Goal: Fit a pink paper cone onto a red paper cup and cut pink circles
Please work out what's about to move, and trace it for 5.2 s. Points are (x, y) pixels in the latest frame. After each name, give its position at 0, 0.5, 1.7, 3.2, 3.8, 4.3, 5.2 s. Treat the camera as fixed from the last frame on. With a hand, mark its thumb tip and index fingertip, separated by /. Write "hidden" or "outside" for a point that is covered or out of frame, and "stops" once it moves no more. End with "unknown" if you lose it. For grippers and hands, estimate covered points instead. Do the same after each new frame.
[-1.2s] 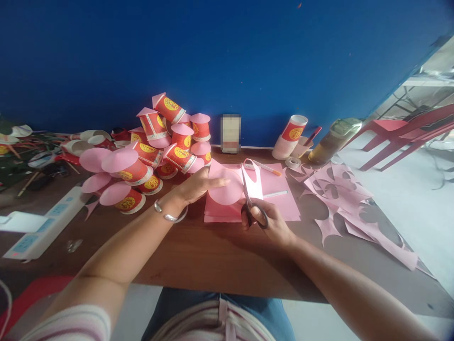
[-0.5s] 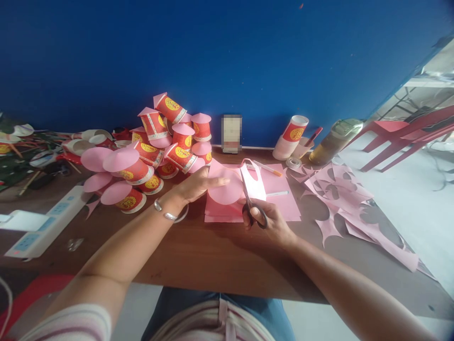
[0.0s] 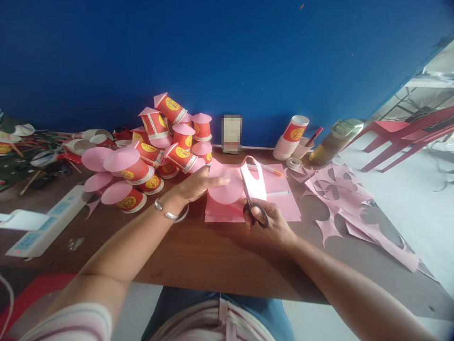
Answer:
pink paper piece with a rounded edge: (229, 185) (228, 185) (224, 182) (222, 181) stops
left hand: (229, 182)/(231, 179) (228, 183)/(231, 178) (225, 179)/(222, 179) (225, 177)/(215, 178) (224, 176)/(208, 178) (225, 177)/(206, 177) (224, 179)/(211, 180)
right hand: (253, 208)/(242, 216) (253, 206)/(251, 225) (249, 207)/(252, 225) (245, 209)/(239, 209) (244, 211)/(239, 212) (246, 208)/(238, 209) (242, 213)/(238, 212)

